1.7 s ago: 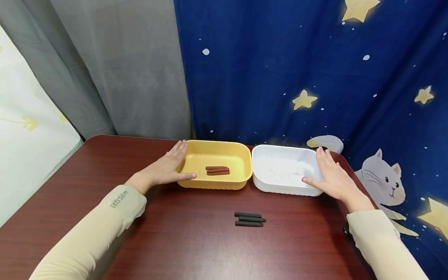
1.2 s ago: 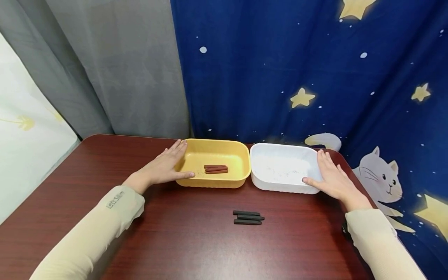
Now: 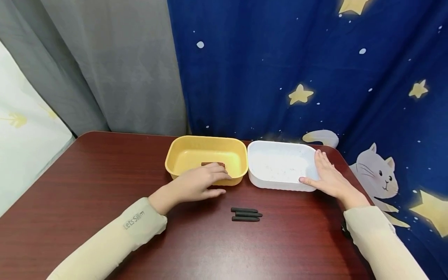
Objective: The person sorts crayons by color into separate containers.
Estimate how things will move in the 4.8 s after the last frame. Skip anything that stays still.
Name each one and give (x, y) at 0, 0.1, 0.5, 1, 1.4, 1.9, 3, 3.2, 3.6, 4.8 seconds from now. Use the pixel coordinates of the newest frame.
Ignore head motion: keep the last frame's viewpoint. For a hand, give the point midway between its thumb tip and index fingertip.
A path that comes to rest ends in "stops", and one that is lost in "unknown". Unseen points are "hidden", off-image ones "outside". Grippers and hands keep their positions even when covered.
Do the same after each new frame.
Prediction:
black crayon: (244, 210) (244, 210) (244, 210) (244, 210) (247, 210) (248, 211) (262, 197) (263, 188) (268, 174) (276, 167)
left hand: (224, 186) (228, 188) (239, 199) (239, 209) (238, 213) (239, 214) (254, 198) (256, 189) (259, 174) (270, 167)

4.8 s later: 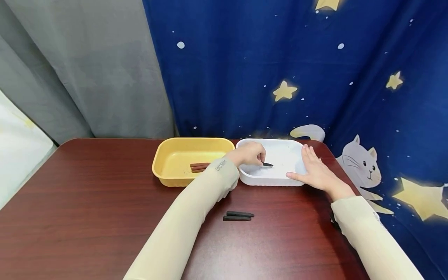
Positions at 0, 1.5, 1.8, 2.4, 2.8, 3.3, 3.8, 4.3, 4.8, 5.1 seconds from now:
black crayon: (240, 214) (240, 214) (240, 214) (240, 214) (242, 215) (243, 216) (245, 214) (255, 200) (259, 188) (265, 177)
left hand: (258, 165) (260, 172) (255, 181) (240, 212) (237, 216) (236, 217) (239, 214) (248, 201) (251, 188) (257, 178)

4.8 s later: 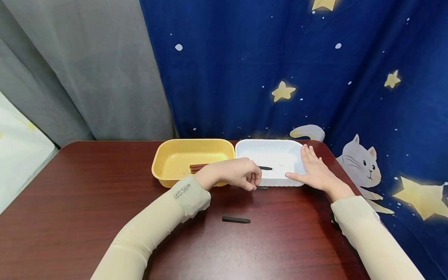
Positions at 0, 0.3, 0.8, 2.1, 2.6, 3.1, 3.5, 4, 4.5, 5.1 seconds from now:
black crayon: (258, 187) (263, 177) (265, 162) (260, 162) stops
black crayon: (237, 219) (237, 219) (237, 219) (237, 219) (237, 219) (237, 219) (237, 219) (239, 220) (239, 220) (247, 213)
left hand: (250, 188) (255, 178) (258, 163) (255, 162) (262, 169) (248, 186) (239, 213) (233, 223) (230, 221) (237, 214)

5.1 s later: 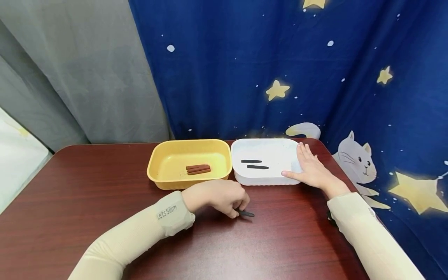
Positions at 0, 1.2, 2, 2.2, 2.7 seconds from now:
black crayon: (243, 212) (252, 178) (257, 159) (257, 157) (256, 161)
left hand: (233, 214) (242, 179) (249, 160) stops

